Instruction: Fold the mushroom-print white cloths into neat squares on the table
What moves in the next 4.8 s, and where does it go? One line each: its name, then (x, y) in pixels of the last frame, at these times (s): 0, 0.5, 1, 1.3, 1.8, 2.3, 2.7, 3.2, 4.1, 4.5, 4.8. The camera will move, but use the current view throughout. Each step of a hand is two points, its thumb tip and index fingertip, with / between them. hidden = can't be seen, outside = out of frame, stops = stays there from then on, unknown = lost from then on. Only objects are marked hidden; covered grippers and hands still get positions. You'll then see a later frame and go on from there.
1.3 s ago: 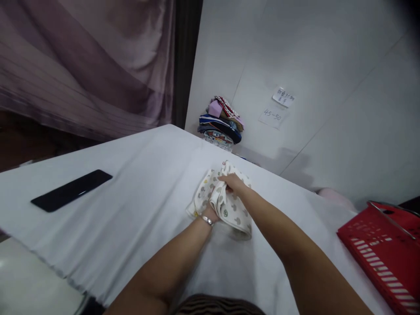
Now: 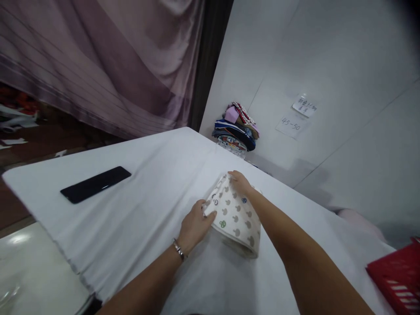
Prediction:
white mushroom-print cloth: (235, 214) (234, 215) (233, 214) (233, 210) (235, 207) (238, 207) (239, 207) (242, 208) (266, 222) (263, 225) (263, 223)
left hand: (215, 213)/(208, 205) (212, 211)/(209, 213) (206, 208)/(203, 217) (207, 208)/(204, 215) (209, 206)/(205, 204) (211, 204)/(208, 200) (220, 197)/(217, 193) (235, 193)/(231, 191) (261, 224)/(257, 220) (250, 248)/(255, 243) (256, 252)/(258, 249)
right hand: (234, 181)/(228, 174) (232, 181)/(226, 178) (228, 178)/(225, 174) (230, 178)/(231, 171) (235, 215)/(233, 204) (245, 249)/(249, 227) (245, 239)/(247, 220) (233, 226)/(246, 203) (327, 266)/(326, 258) (335, 294)/(341, 283) (292, 279)/(286, 263)

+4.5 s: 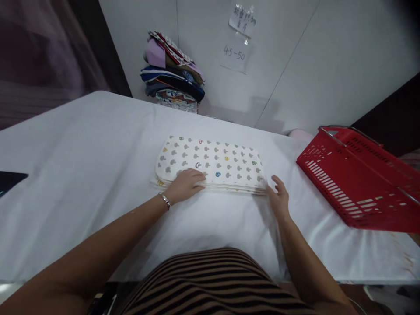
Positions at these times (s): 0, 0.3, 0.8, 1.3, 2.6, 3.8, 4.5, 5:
left hand: (203, 186)/(207, 181) (208, 186)/(211, 184) (211, 185)/(211, 184) (212, 181)/(209, 184) (212, 185)/(211, 187) stops
right hand: (267, 185)/(272, 178) (239, 191)/(235, 183) (238, 185)/(233, 182) (238, 184)/(235, 185) (238, 186)/(236, 188) stops

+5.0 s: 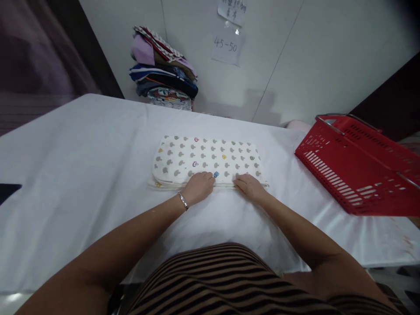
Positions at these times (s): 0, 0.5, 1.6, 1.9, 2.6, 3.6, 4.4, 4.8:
left hand: (211, 185)/(210, 185) (211, 186)/(210, 187) (218, 188)/(219, 188) (217, 188)/(219, 188) (218, 188)/(220, 188) (214, 188)/(216, 190) (171, 189)/(173, 185) (168, 188)/(172, 185)
right hand: (235, 185)/(233, 184) (236, 187)/(234, 186) (240, 190)/(235, 185) (260, 190)/(255, 185) (262, 180)/(266, 185) (261, 182)/(265, 185) (249, 183)/(248, 177) (193, 187)/(190, 187)

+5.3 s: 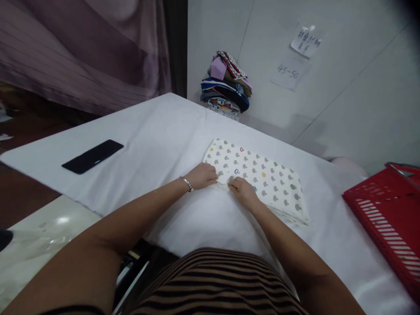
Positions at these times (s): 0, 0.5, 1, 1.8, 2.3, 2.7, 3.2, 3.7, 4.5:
white mushroom-print cloth: (255, 178) (255, 177) (254, 177) (254, 178) (250, 175) (248, 172) stops
left hand: (217, 182)/(217, 181) (217, 179)/(215, 182) (216, 182)/(215, 183) (216, 181)/(215, 182) (218, 180)/(215, 181) (217, 181)/(214, 182) (243, 193)/(244, 190) (270, 203)/(266, 203) (270, 203)/(271, 206)
right hand: (230, 186)/(227, 187) (227, 189)/(227, 190) (228, 189)/(226, 189) (229, 188)/(226, 188) (228, 188)/(226, 187) (235, 193)/(231, 188) (287, 213)/(283, 207) (289, 210)/(283, 208) (290, 211)/(284, 209)

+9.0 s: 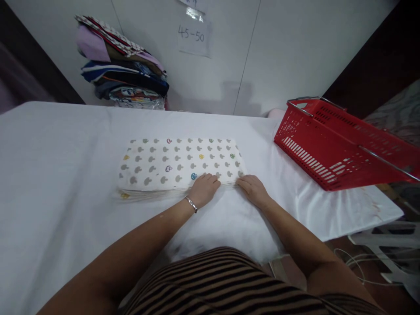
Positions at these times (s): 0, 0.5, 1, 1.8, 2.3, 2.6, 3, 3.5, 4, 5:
white mushroom-print cloth: (180, 164) (188, 168) (191, 168) (189, 168) (186, 168) (185, 167) (185, 165) (152, 169) (148, 174) (149, 174)
left hand: (215, 186)/(217, 188) (211, 189)/(211, 191) (187, 194)/(183, 194) (170, 196)/(172, 195) (169, 195)/(170, 197) (172, 175)/(173, 176) (187, 150)/(188, 148) (146, 148)/(166, 148) (96, 167)/(127, 158) (110, 182)/(107, 181)
right hand: (240, 185)/(235, 184) (244, 167)/(244, 164) (239, 162)/(241, 164) (237, 162)/(236, 164) (235, 159)/(230, 164) (232, 152)/(226, 157) (224, 145)/(220, 145) (145, 139)/(151, 131) (106, 163)/(125, 151) (141, 146)/(136, 142)

